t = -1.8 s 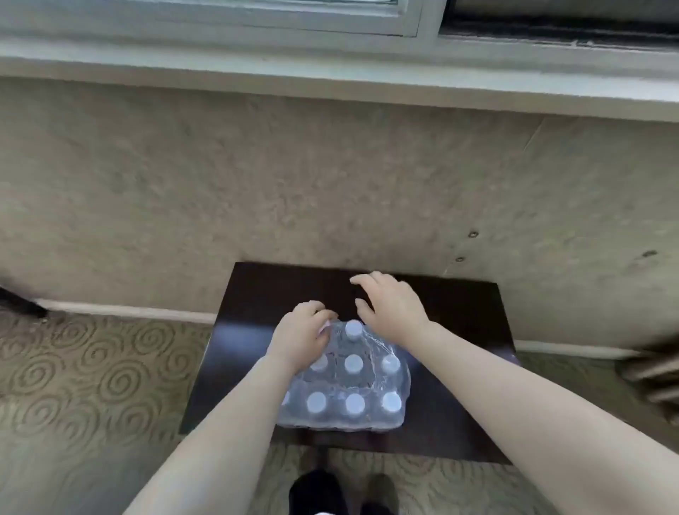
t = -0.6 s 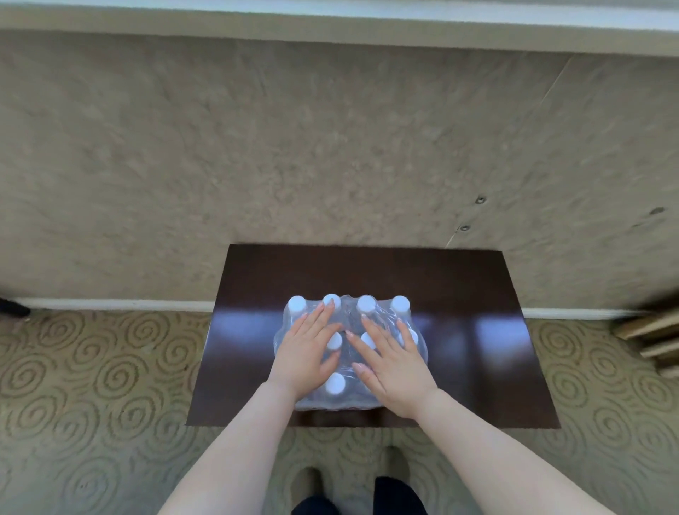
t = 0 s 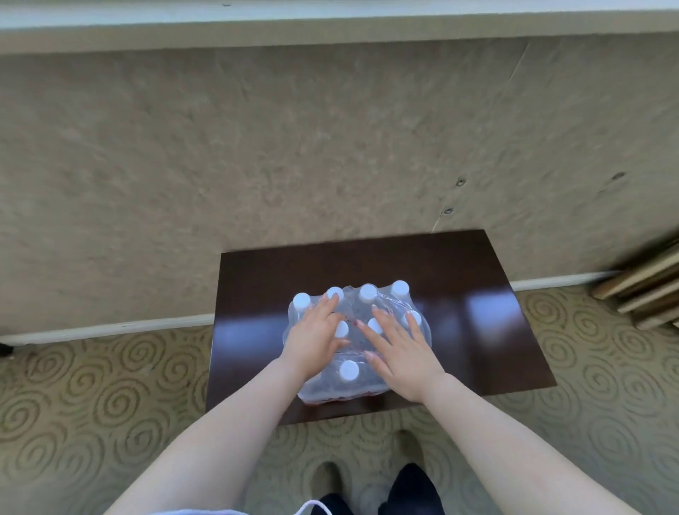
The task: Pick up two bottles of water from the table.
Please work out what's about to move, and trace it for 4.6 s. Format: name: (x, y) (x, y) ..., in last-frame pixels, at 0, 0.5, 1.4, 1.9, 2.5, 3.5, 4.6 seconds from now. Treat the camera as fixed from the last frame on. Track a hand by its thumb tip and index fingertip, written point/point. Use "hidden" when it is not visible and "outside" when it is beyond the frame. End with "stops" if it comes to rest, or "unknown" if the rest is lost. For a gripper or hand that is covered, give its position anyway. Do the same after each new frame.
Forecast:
clear water bottle with white cap and red-white label: (341, 333) (342, 321) (350, 274) (345, 289) (335, 288) stops
clear water bottle with white cap and red-white label: (375, 330) (375, 330) (375, 330) (375, 330) (372, 332) (385, 274) (393, 273)
left hand: (348, 335)/(344, 317) (352, 300)/(345, 291) (361, 308)/(362, 284) (365, 339)/(365, 298) (359, 334)/(357, 301) (350, 334)/(358, 311) (354, 335)/(358, 308)
right hand: (367, 349)/(359, 316) (352, 360)/(370, 303) (331, 328)/(342, 291) (396, 322)/(383, 302) (376, 335)/(372, 321) (386, 229)/(394, 233) (373, 299)/(394, 262)

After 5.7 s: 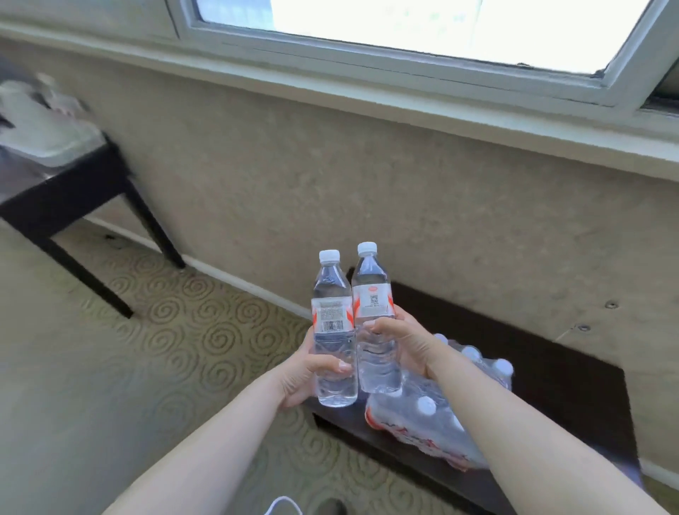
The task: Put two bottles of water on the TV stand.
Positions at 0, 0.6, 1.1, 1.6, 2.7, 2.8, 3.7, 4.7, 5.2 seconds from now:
clear water bottle with white cap and red-white label: (333, 327) (136, 439) outside outside outside outside outside outside outside
clear water bottle with white cap and red-white label: (375, 316) (191, 389) outside outside outside outside outside outside outside
left hand: (350, 376)/(347, 323) (192, 458)/(179, 411) outside outside outside outside outside outside outside
right hand: (365, 330)/(357, 308) (190, 412)/(170, 396) outside outside outside outside outside outside outside

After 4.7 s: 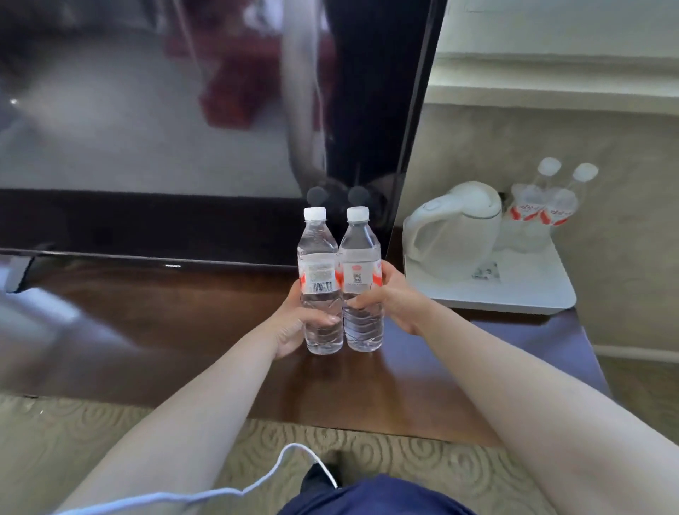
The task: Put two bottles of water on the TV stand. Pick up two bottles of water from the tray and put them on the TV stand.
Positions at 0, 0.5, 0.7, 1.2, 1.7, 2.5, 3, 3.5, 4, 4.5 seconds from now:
clear water bottle with white cap and red-white label: (319, 280) (307, 287) (304, 288) (303, 293) stops
clear water bottle with white cap and red-white label: (361, 278) (347, 289) (343, 288) (339, 292) (341, 299) stops
clear water bottle with white cap and red-white label: (526, 205) (526, 205) (526, 205) (526, 205) (526, 205) (526, 205) (526, 205) (526, 205) (530, 199) (539, 224)
clear water bottle with white cap and red-white label: (556, 210) (556, 210) (556, 210) (556, 210) (556, 210) (556, 210) (556, 210) (556, 210) (559, 206) (573, 227)
left hand: (337, 329)/(330, 280) (321, 335)/(321, 280) (321, 331)/(318, 280) (317, 333)/(317, 299) (318, 333)/(317, 297) (317, 359)/(286, 330) (445, 336)/(446, 332) (537, 250)/(538, 246) (550, 208)/(523, 174) (551, 227)/(546, 195)
right hand: (354, 312)/(353, 273) (335, 320)/(338, 283) (331, 319)/(331, 275) (324, 321)/(326, 278) (328, 331)/(335, 284) (349, 340)/(354, 295) (474, 329)/(471, 311) (572, 269)/(567, 256) (561, 216)/(567, 187) (566, 233)/(573, 203)

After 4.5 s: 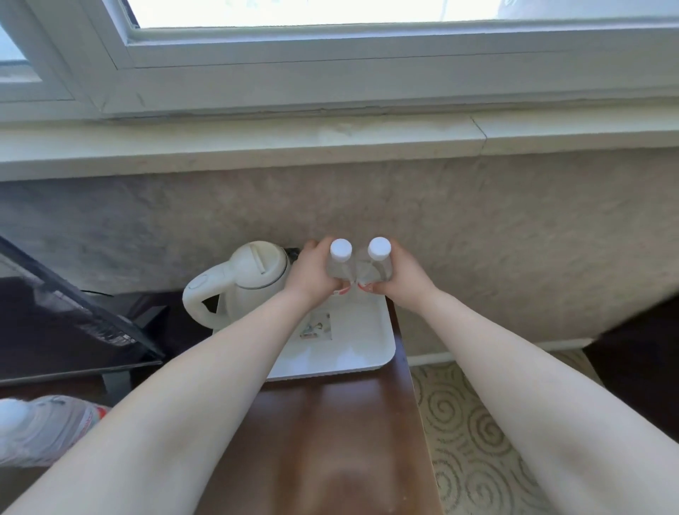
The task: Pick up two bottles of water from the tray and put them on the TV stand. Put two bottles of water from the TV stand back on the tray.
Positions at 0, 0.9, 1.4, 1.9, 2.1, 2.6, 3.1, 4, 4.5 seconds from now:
clear water bottle with white cap and red-white label: (53, 427) (53, 427) (53, 427) (53, 427) (53, 427) (53, 427) (53, 427) (53, 427) (55, 442)
clear water bottle with white cap and red-white label: (341, 276) (224, 454) outside outside outside outside outside outside outside
clear water bottle with white cap and red-white label: (375, 275) (294, 453) outside outside outside outside outside outside outside
left hand: (346, 281)/(341, 245) (238, 470)/(246, 399) outside outside outside outside outside outside outside
right hand: (361, 285)/(371, 248) (252, 503)/(280, 425) outside outside outside outside outside outside (13, 479)/(75, 383)

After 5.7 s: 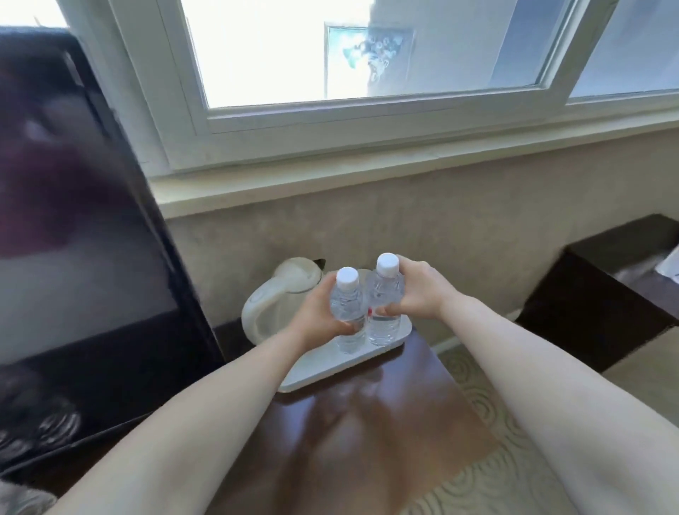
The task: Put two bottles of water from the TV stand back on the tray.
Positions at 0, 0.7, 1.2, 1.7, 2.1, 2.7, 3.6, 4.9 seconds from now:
clear water bottle with white cap and red-white label: (348, 308) (353, 276) (346, 262) (343, 261) (344, 255) (344, 263) stops
clear water bottle with white cap and red-white label: (385, 298) (381, 268) (369, 253) stops
left hand: (361, 326)/(352, 283) (364, 292)/(351, 269) (353, 264)/(339, 258) (353, 262)/(333, 248) (347, 247)/(338, 243) (350, 229)/(336, 230) (342, 234)/(346, 225) (346, 236)/(335, 225)
right hand: (376, 312)/(381, 278) (377, 280)/(374, 257) (367, 262)/(363, 241) (367, 259)/(362, 240) (365, 261)/(361, 228) (361, 223)/(368, 224) (367, 229)/(361, 223) (361, 234)/(362, 224)

